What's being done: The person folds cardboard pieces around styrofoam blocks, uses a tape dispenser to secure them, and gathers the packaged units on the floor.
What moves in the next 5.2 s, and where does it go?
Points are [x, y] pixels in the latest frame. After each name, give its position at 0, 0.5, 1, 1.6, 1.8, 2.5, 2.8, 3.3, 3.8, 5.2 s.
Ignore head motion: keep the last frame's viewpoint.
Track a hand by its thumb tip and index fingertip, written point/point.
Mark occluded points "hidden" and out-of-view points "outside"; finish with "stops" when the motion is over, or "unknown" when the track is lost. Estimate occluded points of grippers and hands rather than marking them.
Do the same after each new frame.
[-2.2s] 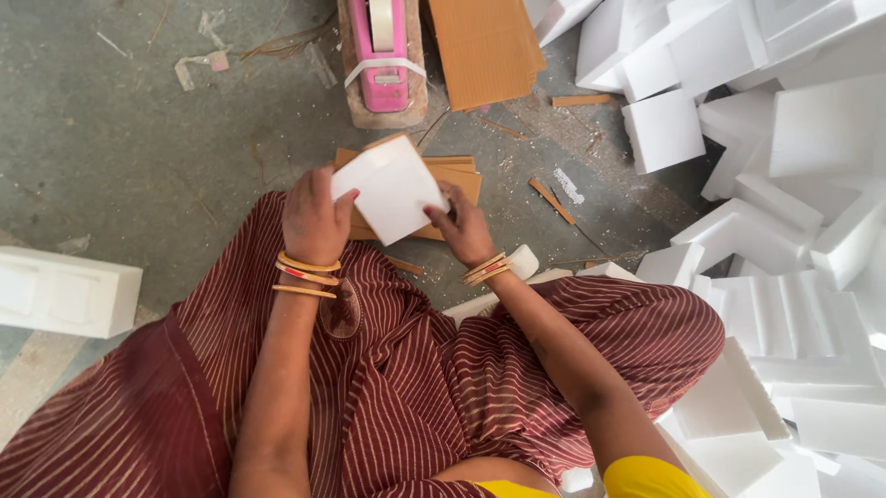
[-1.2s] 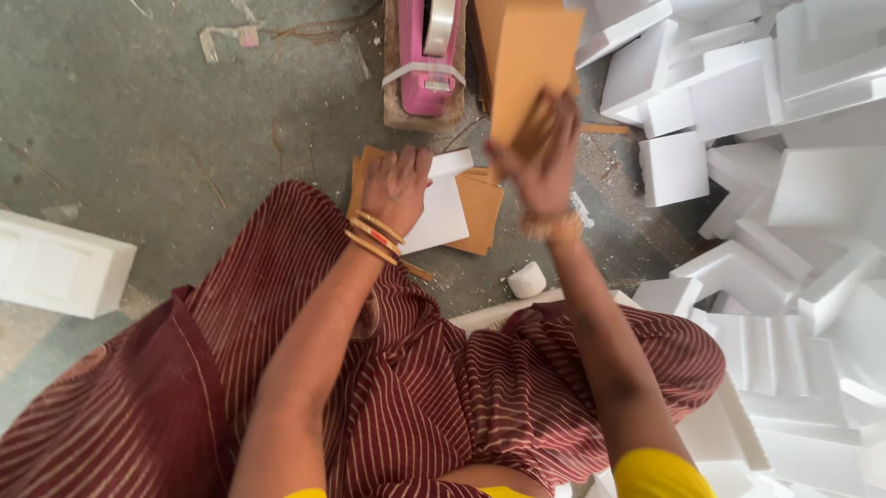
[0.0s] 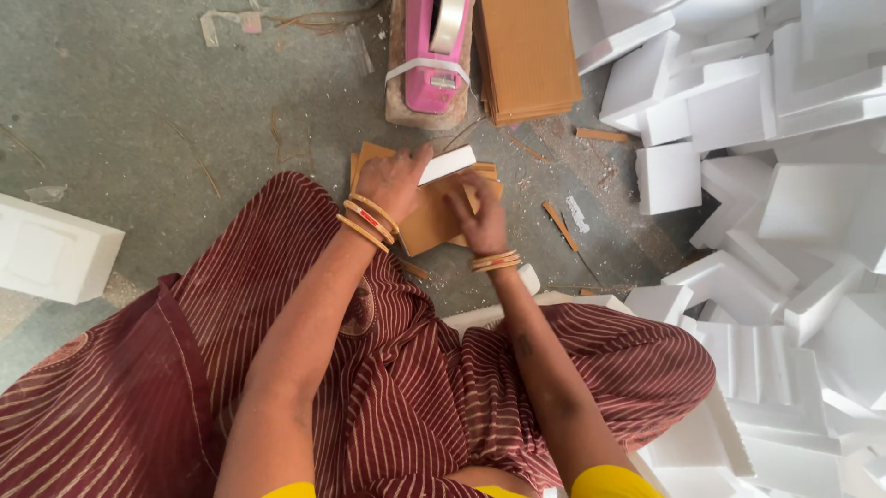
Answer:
white L-shaped styrofoam block: [440, 170] [445, 166] [433, 161] [434, 156] [439, 158] [443, 158] [440, 168] [439, 171] [445, 214] [438, 172]
brown cardboard sheet: [431, 212] [429, 210] [417, 202] [418, 204] [413, 204] [423, 205] [422, 208] [424, 209] [427, 239] [427, 207]
left hand: [413, 184]/[422, 149] [413, 166]/[419, 148] [403, 164]/[406, 145] [408, 161]/[411, 142] [411, 160]/[412, 144] [414, 162]/[415, 146] [414, 171]/[418, 152] [420, 178]/[423, 158] [422, 206]/[425, 190] [410, 170]/[413, 147]
right hand: [445, 195]/[460, 171] [445, 180]/[462, 151] [456, 160]/[447, 136] [449, 165]/[449, 162] [434, 201]/[432, 198] [440, 178]/[470, 160] [461, 135]/[475, 96] [437, 141]/[457, 91] [445, 180]/[455, 157] [467, 78]/[463, 83]

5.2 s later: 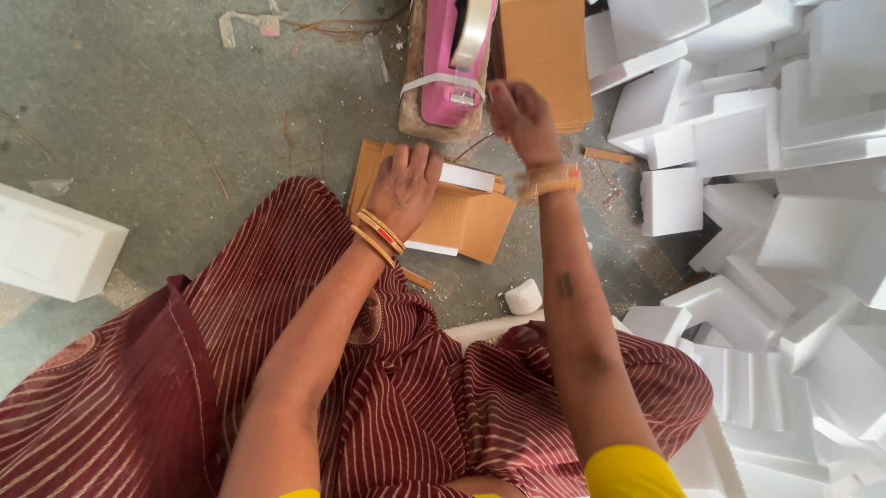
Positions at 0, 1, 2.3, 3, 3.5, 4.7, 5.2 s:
white L-shaped styrofoam block: [454, 183] [449, 167] [445, 196] [446, 226] [432, 206] [456, 175] [456, 157]
brown cardboard sheet: [442, 217] [434, 207] [433, 220] [431, 248] [426, 235] [445, 194] [450, 177]
left hand: [425, 179]/[431, 156] [423, 174]/[424, 153] [420, 187]/[423, 169] [426, 213]/[433, 194] [421, 204]/[409, 180] [438, 185]/[429, 146] [437, 166]/[424, 131]
right hand: [491, 93]/[485, 96] [445, 188]/[474, 188] [448, 170]/[466, 126] [447, 198]/[451, 168] [462, 183]/[470, 171] [464, 75]/[463, 90] [446, 196]/[444, 195]

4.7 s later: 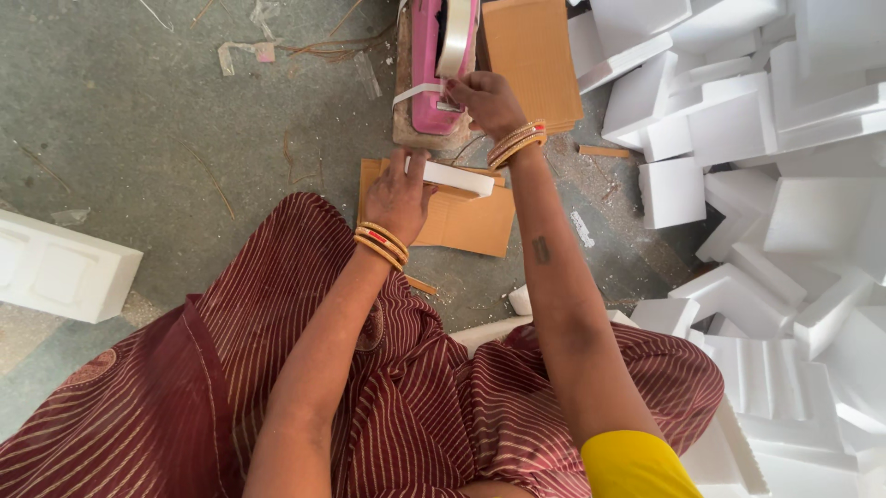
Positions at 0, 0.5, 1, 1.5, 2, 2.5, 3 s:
white L-shaped styrofoam block: [451, 178] [451, 161] [451, 166] [443, 175] [450, 207] [450, 177] [446, 167]
brown cardboard sheet: [442, 198] [446, 181] [442, 186] [437, 195] [444, 225] [443, 193] [438, 186]
left hand: [435, 190]/[422, 152] [433, 172]/[417, 138] [423, 174]/[417, 143] [413, 187]/[412, 151] [426, 203]/[429, 174] [426, 186]/[423, 154] [424, 176]/[422, 144]
right hand: [452, 81]/[453, 95] [445, 200]/[443, 199] [447, 185]/[472, 175] [445, 130]/[465, 84] [445, 178]/[471, 122] [488, 169]/[508, 141] [424, 191]/[482, 143]

